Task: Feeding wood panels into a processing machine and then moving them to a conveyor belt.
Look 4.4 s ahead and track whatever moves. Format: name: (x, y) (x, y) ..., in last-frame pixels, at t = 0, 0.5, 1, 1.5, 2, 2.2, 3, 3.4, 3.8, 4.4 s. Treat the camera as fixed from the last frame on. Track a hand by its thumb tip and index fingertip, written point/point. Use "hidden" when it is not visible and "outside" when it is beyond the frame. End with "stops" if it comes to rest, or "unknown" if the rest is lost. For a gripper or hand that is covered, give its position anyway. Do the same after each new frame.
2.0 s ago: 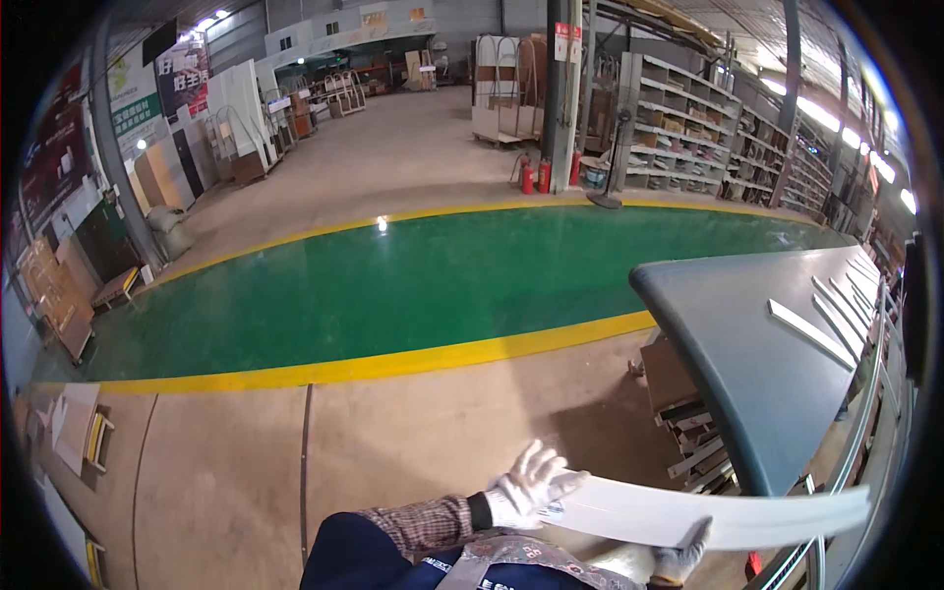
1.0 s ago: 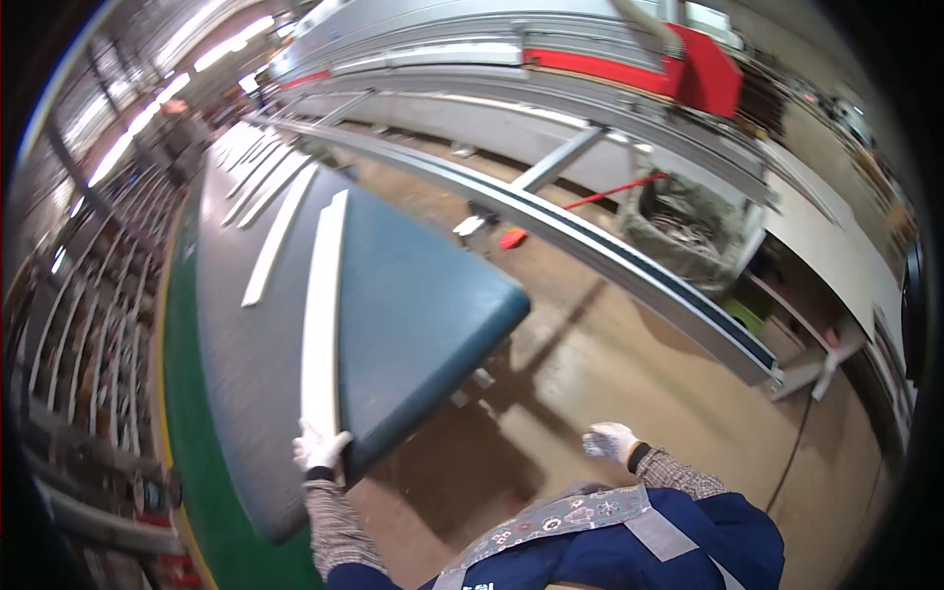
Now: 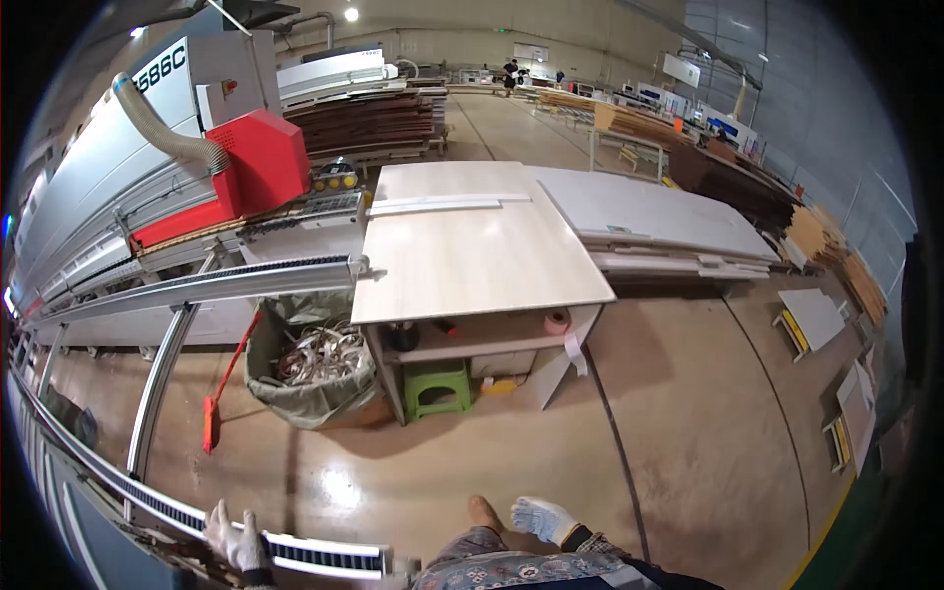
pair of short white wood strips: (443, 204) (443, 204) (443, 204) (429, 206) (445, 233) (441, 236) (258, 203) (101, 384) hidden hidden
left hand: (243, 522)/(216, 510) (254, 504)/(230, 497) (355, 433)/(333, 430) (370, 434)/(351, 435) (370, 396)/(351, 394) (364, 392)/(345, 390) (222, 504)/(200, 510) (190, 519)/(183, 543) (214, 574)/outside (238, 580)/outside
right hand: (529, 499)/(512, 499) (479, 330)/(467, 334) (458, 231)/(455, 234) (427, 209)/(437, 198) (459, 252)/(455, 227) (465, 260)/(448, 230) (307, 227)/(291, 194) (134, 368)/(97, 355) unknown

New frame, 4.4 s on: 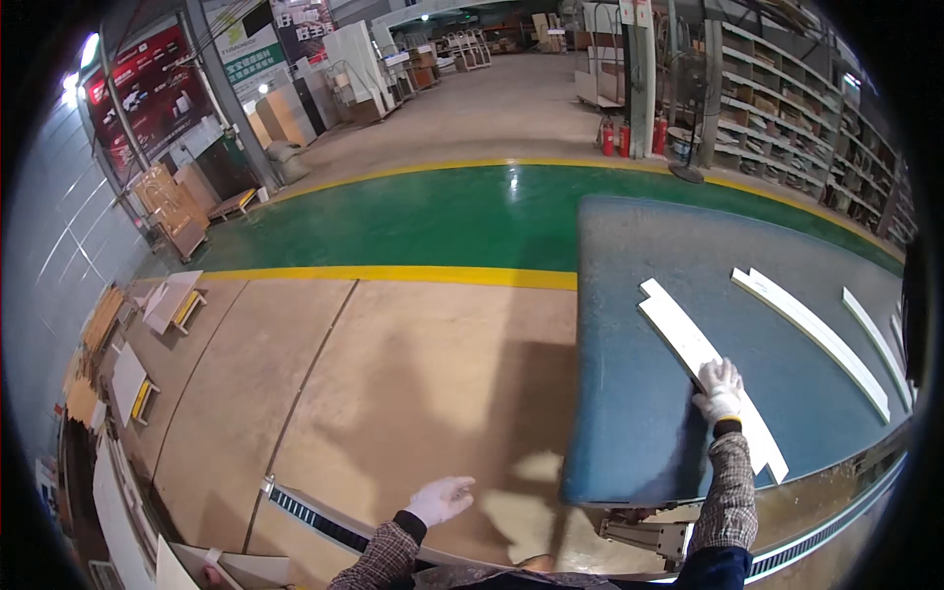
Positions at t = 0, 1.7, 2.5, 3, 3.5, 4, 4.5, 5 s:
pair of short white wood strips: (708, 372) hidden hidden hidden hidden (831, 361) stops
left hand: (472, 499)/(472, 482) outside outside outside outside outside outside outside
right hand: (694, 406)/(708, 363) outside outside outside outside unknown

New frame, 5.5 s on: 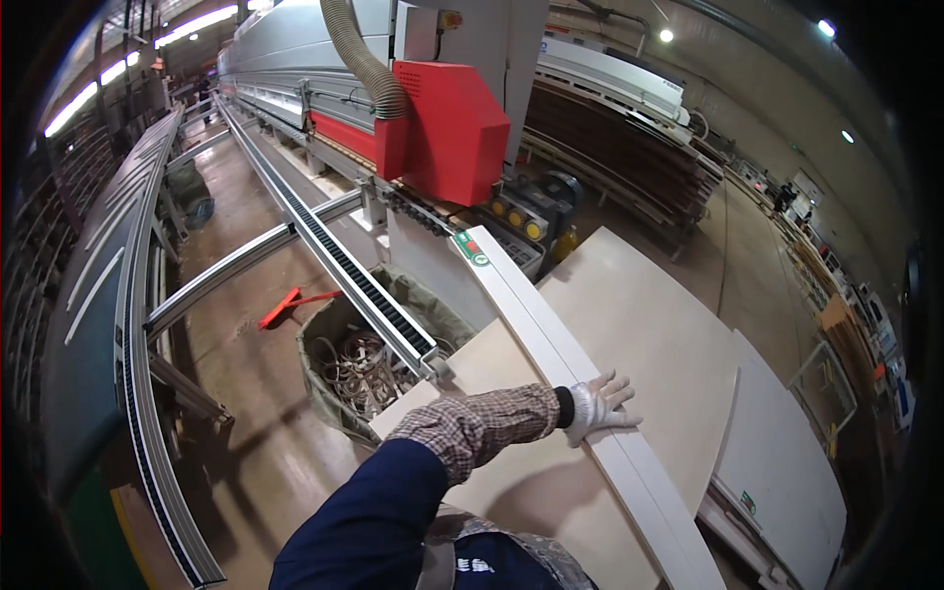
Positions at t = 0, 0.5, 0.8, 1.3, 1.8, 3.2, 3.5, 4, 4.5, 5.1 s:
pair of long white wood strips: (605, 428) (522, 473) (386, 543) hidden hidden (43, 439) (47, 416) (54, 369) stops
left hand: (574, 441)/(640, 419) (562, 458)/(598, 453) (418, 455)/(458, 472) outside unknown
right hand: outside/(716, 588) outside (700, 573)/(722, 572) outside/(590, 583) (199, 568)/(186, 541) (92, 480)/(96, 486) (195, 543)/(192, 548) outside outside (477, 578)/(464, 568)

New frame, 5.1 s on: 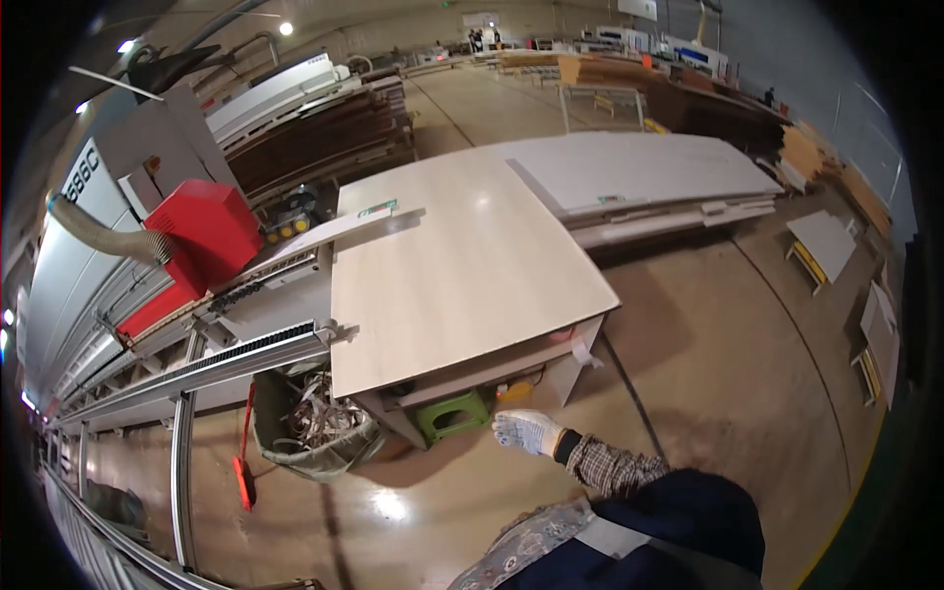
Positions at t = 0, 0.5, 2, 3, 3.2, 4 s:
pair of long white wood strips: (317, 236) (317, 236) (317, 236) (317, 236) (463, 236) (470, 218)
left hand: outside (356, 561)/(349, 566) (395, 343)/(368, 341) (414, 405)/(384, 396) (420, 411)/(388, 401) (424, 390)/(393, 384)
right hand: (513, 410)/(498, 416) (433, 358)/(424, 366) (455, 282)/(445, 290) (447, 265)/(447, 261) (484, 237)/(479, 234) (563, 200)/(561, 205)

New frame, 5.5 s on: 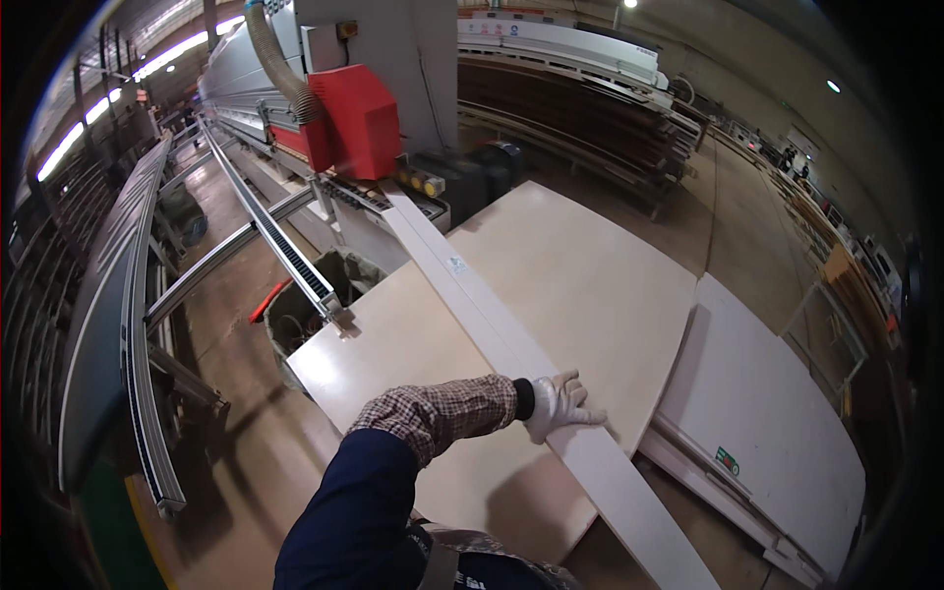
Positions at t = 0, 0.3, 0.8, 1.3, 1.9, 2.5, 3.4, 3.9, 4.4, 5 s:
pair of long white wood strips: (546, 398) (529, 438) (366, 442) (217, 588) (151, 583) (65, 474) (56, 413) (69, 360) stops
left hand: (540, 434)/(605, 413) (542, 478)/(603, 465) (395, 487)/(454, 526) outside unknown
right hand: outside outside (715, 583)/(717, 566) (645, 537)/(644, 506) (170, 473)/(166, 457) (97, 473)/(98, 473) (136, 488)/(140, 490) (217, 552)/(217, 548) outside (368, 562)/(363, 551)

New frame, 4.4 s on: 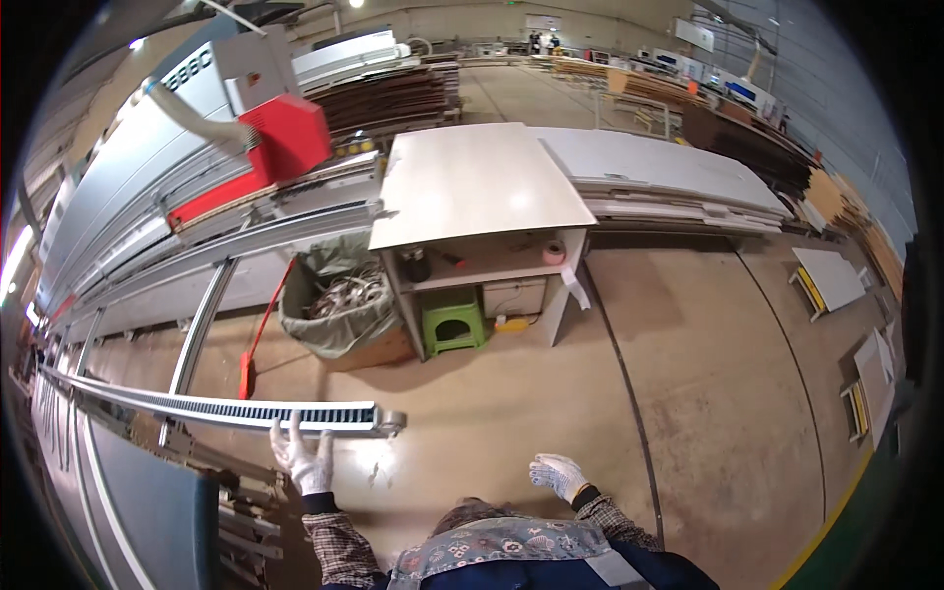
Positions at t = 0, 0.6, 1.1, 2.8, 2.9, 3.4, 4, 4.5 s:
pair of long white wood strips: hidden (442, 135) (442, 135) (442, 135) (442, 135) (442, 135) (442, 135) (464, 141)
left hand: (327, 439)/(294, 416) (344, 385)/(338, 386) (335, 397)/(329, 394) (425, 236)/(405, 228) stops
right hand: (545, 458)/(535, 456) (540, 336)/(529, 338) (488, 261)/(479, 264) (466, 197)/(457, 201) (466, 198)/(457, 201) (465, 198)/(456, 201) (459, 167)/(448, 168) (488, 148)/(481, 151)

